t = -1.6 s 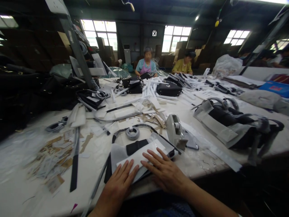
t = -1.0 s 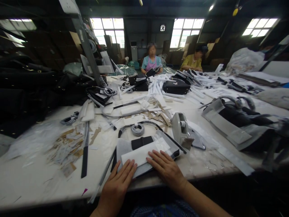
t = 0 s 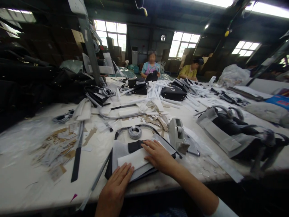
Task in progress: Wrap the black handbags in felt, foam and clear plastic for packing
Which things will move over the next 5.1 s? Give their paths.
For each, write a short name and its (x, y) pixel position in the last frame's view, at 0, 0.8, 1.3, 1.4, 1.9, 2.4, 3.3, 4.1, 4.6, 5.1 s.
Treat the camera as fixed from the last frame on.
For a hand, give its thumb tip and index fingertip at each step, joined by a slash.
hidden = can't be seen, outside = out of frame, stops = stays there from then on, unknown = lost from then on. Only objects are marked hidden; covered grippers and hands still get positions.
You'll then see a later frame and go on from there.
left hand: (123, 181)/(134, 168) (121, 181)/(133, 168) (121, 183)/(134, 168) (124, 183)/(134, 168) (121, 174)/(133, 166) (117, 178)/(133, 167) (123, 174)/(132, 163) (122, 175)/(131, 164) unknown
right hand: (145, 158)/(141, 147) (143, 167)/(138, 157) (143, 170)/(137, 162) (140, 171)/(136, 162) (141, 168)/(138, 161) (183, 165)/(179, 158) (152, 167)/(145, 159) (170, 163)/(167, 154) (166, 161)/(160, 156) (165, 170)/(160, 163)

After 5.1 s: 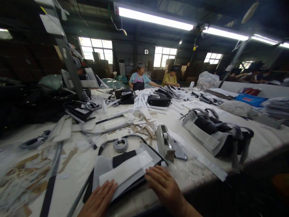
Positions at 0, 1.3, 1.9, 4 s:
right hand: (151, 184)/(145, 177) (123, 206)/(124, 195) (119, 188)/(122, 189) (162, 193)/(157, 184)

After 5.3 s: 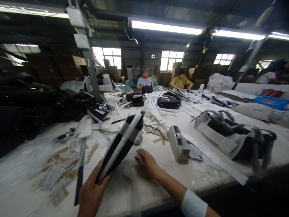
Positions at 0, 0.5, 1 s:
black handbag wrapped in felt and white foam: (122, 146) (121, 145) (137, 158)
clear plastic strip: (135, 181) (135, 187) (135, 193)
left hand: (107, 171)/(102, 160) (107, 171)/(102, 160) (114, 181)/(120, 166)

